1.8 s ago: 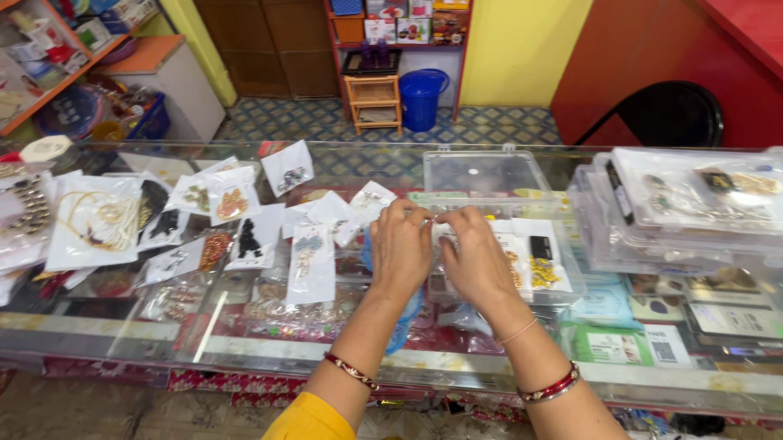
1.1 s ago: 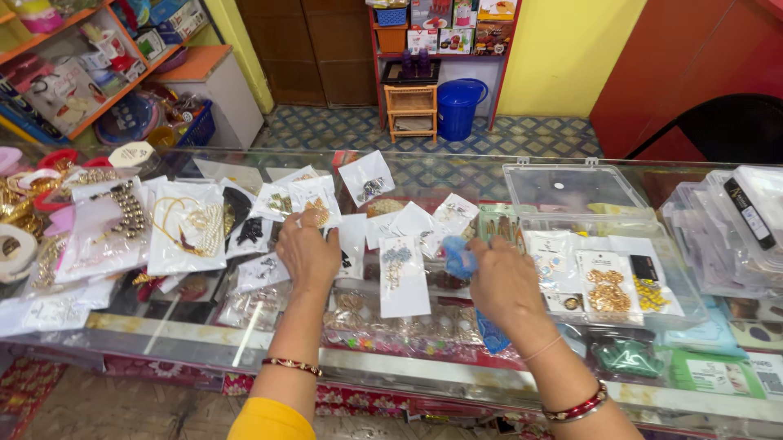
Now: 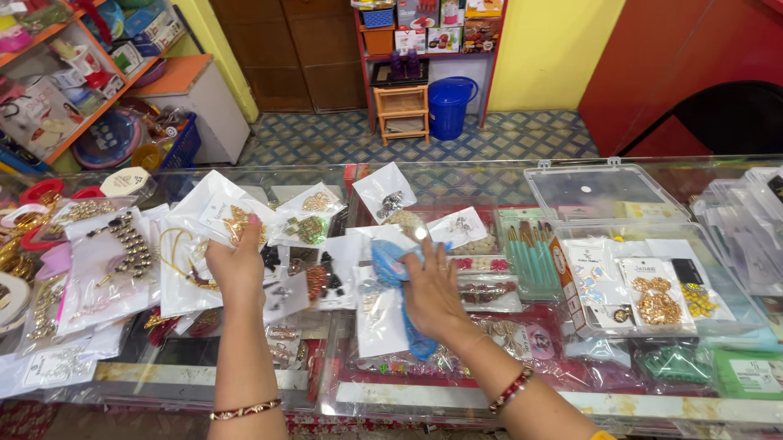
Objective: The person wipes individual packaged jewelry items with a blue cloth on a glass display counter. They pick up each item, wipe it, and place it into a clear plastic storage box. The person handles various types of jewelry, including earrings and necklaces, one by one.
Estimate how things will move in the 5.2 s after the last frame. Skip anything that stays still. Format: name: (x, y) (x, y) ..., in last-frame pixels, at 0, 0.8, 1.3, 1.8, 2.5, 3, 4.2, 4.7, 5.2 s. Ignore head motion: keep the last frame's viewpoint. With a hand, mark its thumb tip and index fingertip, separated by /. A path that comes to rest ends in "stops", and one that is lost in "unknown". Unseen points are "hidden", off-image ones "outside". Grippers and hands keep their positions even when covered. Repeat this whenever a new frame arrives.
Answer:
blue cloth: (401, 287) (535, 287) (579, 310) (492, 339) (507, 330) (490, 333) (497, 352) (517, 333) (487, 316)
packet of gold and orange leaf earrings: (236, 218) (473, 300) (511, 344) (478, 333) (487, 324) (482, 334) (488, 309) (492, 313) (481, 328)
left hand: (255, 218)/(245, 213) (464, 310)/(443, 293) (495, 362)/(471, 296) (456, 338)/(439, 301) (462, 330)/(445, 292) (460, 328)/(440, 294) (453, 336)/(435, 303) (455, 331)/(433, 297) (455, 317)/(434, 284)
right hand: (412, 286)/(403, 261) (551, 278)/(548, 248) (593, 271)/(581, 264) (484, 337)/(470, 302) (512, 311)/(497, 277) (480, 325)/(461, 297) (491, 351)/(464, 314) (517, 324)/(500, 281) (475, 319)/(464, 285)

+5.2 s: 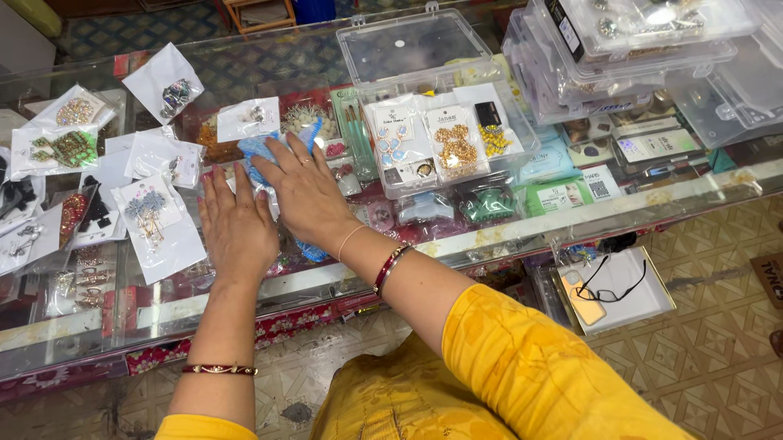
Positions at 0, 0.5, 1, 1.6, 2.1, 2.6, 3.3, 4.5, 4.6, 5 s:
blue cloth: (281, 183) (322, 179) (328, 172) (279, 195) (318, 176) (275, 204) (325, 184) (334, 181) stops
packet of gold and orange leaf earrings: (269, 196) (282, 169) (277, 169) (280, 204) (288, 182) (288, 182) (289, 181) (352, 130) (387, 114) (464, 127)
left hand: (262, 194)/(235, 164) (259, 195)/(236, 160) (246, 188)/(231, 149) (271, 217)/(265, 198) (272, 217)/(260, 173) (275, 216)/(258, 185) (275, 213)/(258, 172) (327, 111)/(321, 94) (361, 104)/(351, 76) (442, 103)/(438, 96)
right hand: (277, 191)/(258, 156) (326, 169)/(307, 136) (342, 162)/(322, 125) (275, 200)/(252, 180) (309, 155)/(299, 137) (275, 217)/(249, 188) (324, 175)/(301, 142) (385, 126)/(377, 96) (424, 114)/(421, 84) (512, 126)/(526, 84)

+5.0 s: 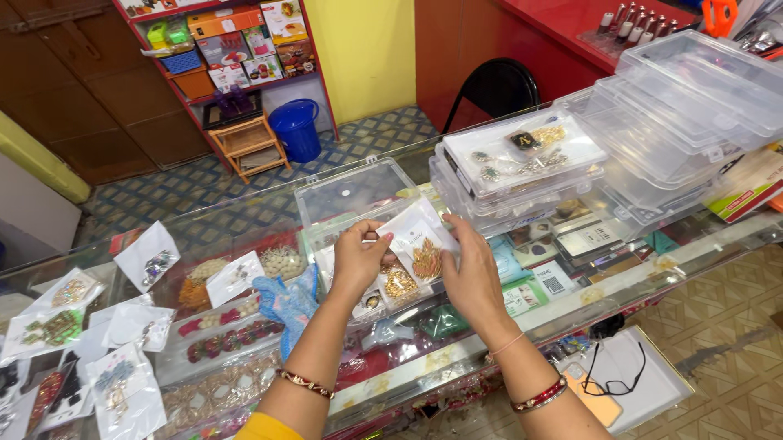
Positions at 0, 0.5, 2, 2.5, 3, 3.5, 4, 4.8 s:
blue cloth: (291, 308) (291, 308) (291, 308) (291, 308) (291, 308) (291, 308) (279, 313) (245, 346)
packet of gold and orange leaf earrings: (420, 247) (416, 242) (435, 242) stops
packet of green and gold earrings: (43, 331) (43, 331) (43, 331) (49, 319) (25, 320) outside (198, 329) (215, 346)
long packet of blue flower earrings: (125, 395) (125, 395) (125, 395) (138, 387) (145, 392) (157, 382) (167, 388) (167, 388)
left hand: (391, 236)/(387, 229) (396, 249)/(387, 225) (218, 282)/(213, 247) (100, 323)/(38, 301) (88, 331)/(28, 297) (45, 311)/(36, 298) (222, 330)/(214, 308) (244, 340)/(247, 317)
right hand: (447, 252)/(450, 217) (414, 270)/(414, 246) (268, 295)/(256, 261) (116, 345)/(109, 315) (121, 343)/(120, 315) (146, 332)/(144, 303) (286, 317)/(275, 285) (249, 328)/(233, 304)

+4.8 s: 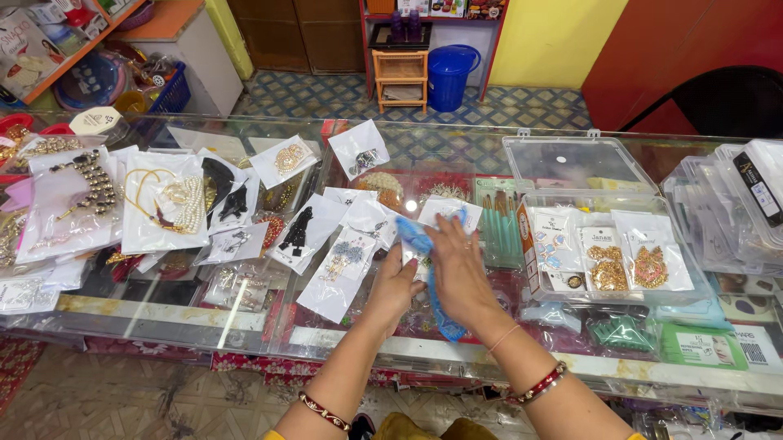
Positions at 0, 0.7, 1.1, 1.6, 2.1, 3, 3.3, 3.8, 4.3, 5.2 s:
blue cloth: (434, 271) (449, 271) (468, 268) (486, 246) (450, 275) (440, 276) (433, 283) (468, 274) (500, 250) (475, 284)
packet of green and gold earrings: (414, 259) (427, 257) (436, 256) (439, 267) (424, 270) (420, 269) (447, 254) (433, 264) (449, 275) (444, 262)
left hand: (415, 263)/(419, 243) (420, 263)/(424, 245) (417, 260)/(421, 241) (419, 302)/(420, 242) (431, 290)/(393, 222) (425, 287)/(386, 219) (420, 292)/(386, 222) (427, 286)/(382, 222) (431, 304)/(430, 253) (440, 284)/(423, 248)
right hand: (438, 256)/(428, 228) (450, 255)/(438, 226) (482, 258)/(464, 225) (510, 230)/(498, 198) (453, 276)/(431, 239) (452, 285)/(429, 242) (439, 298)/(418, 258) (476, 283)/(460, 242) (520, 251)/(510, 207) (478, 292)/(474, 245)

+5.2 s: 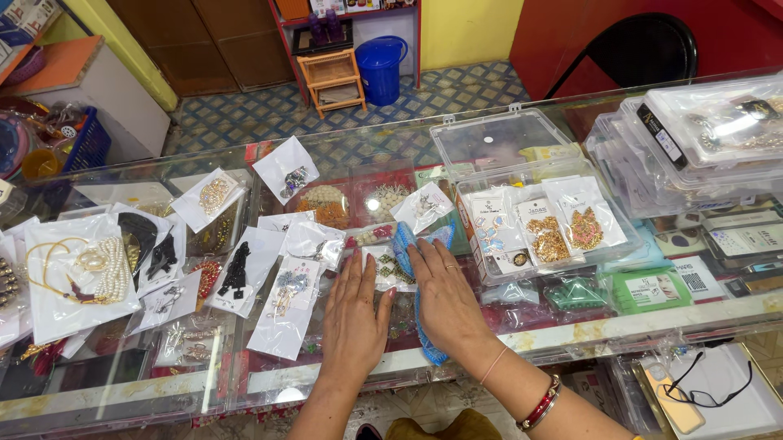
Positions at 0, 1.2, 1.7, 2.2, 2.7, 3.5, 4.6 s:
blue cloth: (422, 284) (460, 296) (460, 296) (460, 296) (460, 296) (380, 282) (384, 278)
packet of green and gold earrings: (389, 268) (468, 214) (506, 231) (498, 237) (496, 238) (506, 235) (506, 235)
left hand: (391, 290)/(367, 257) (455, 215)/(438, 170) (492, 221)/(484, 179) (493, 232)/(479, 202) (481, 231)/(474, 194) (295, 270)/(258, 243) (232, 262)/(200, 276)
right hand: (429, 289)/(416, 244) (497, 212)/(493, 197) (531, 231)/(534, 213) (524, 239)/(525, 224) (510, 228)/(510, 201) (372, 265)/(345, 230) (398, 228)/(388, 199)

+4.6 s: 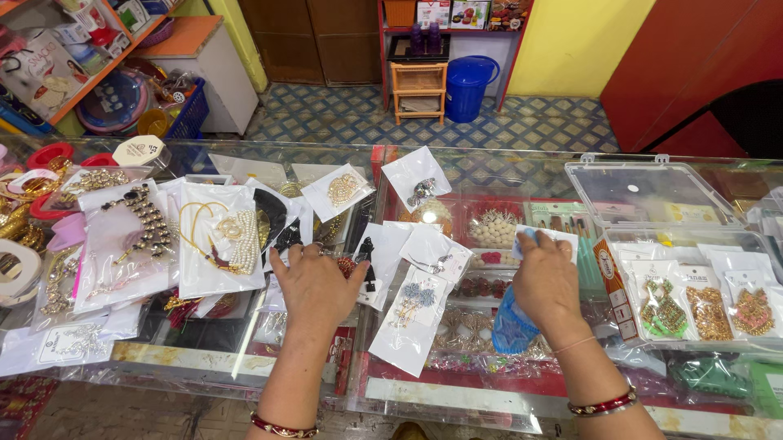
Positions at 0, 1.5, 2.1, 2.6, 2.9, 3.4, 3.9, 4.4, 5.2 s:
blue cloth: (516, 315) (579, 308) (544, 337) (550, 339) (566, 348) (592, 337) (541, 315) (533, 298) (542, 293)
clear packet of red and gold earrings: (344, 268) (525, 295) (513, 288) (521, 285) (524, 289) (530, 280) (501, 292) (506, 287) (512, 286)
small white packet of silver earrings: (547, 244) (464, 227) stops
left hand: (362, 265)/(327, 271) (519, 327)/(517, 273) (512, 324)/(492, 276) (507, 282)/(504, 242) (506, 282)/(498, 259) (507, 279)/(514, 277) (503, 308)/(487, 268) (508, 305)/(488, 263) (513, 306)/(490, 266)
right hand: (532, 265)/(524, 233) (581, 268)/(585, 249) (543, 334)/(513, 296) (559, 340)/(527, 330) (575, 343)/(552, 342) (613, 328)/(593, 321) (538, 293)/(530, 261) (524, 271)/(518, 246) (533, 268)/(527, 242)

